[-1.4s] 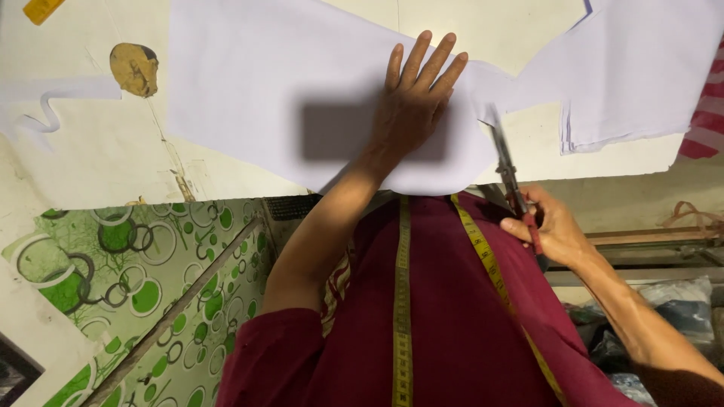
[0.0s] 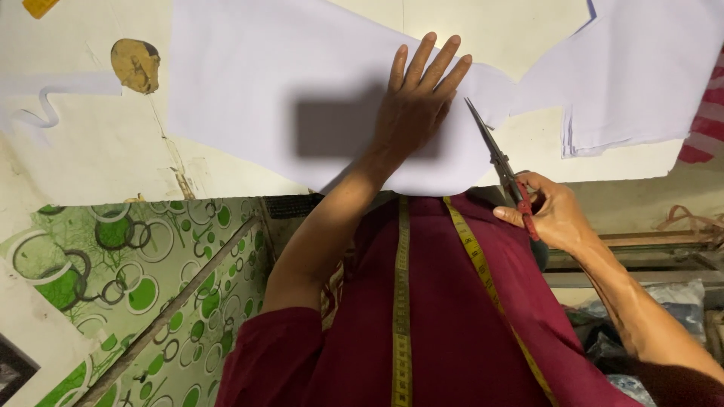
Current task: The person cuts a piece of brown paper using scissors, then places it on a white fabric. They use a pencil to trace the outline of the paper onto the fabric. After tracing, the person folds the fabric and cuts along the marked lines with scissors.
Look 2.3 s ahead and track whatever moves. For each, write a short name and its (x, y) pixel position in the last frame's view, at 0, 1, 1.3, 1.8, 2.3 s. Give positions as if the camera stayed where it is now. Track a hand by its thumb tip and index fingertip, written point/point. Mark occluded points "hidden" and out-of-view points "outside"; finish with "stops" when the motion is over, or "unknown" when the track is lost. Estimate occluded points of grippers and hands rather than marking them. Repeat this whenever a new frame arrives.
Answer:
red-handled scissors: (505, 172) (493, 168) (490, 165) (485, 153) (481, 148)
right hand: (496, 214)/(506, 197) (477, 208)/(493, 199) (472, 207)/(492, 202) (462, 195)/(488, 196) (449, 186)/(475, 189)

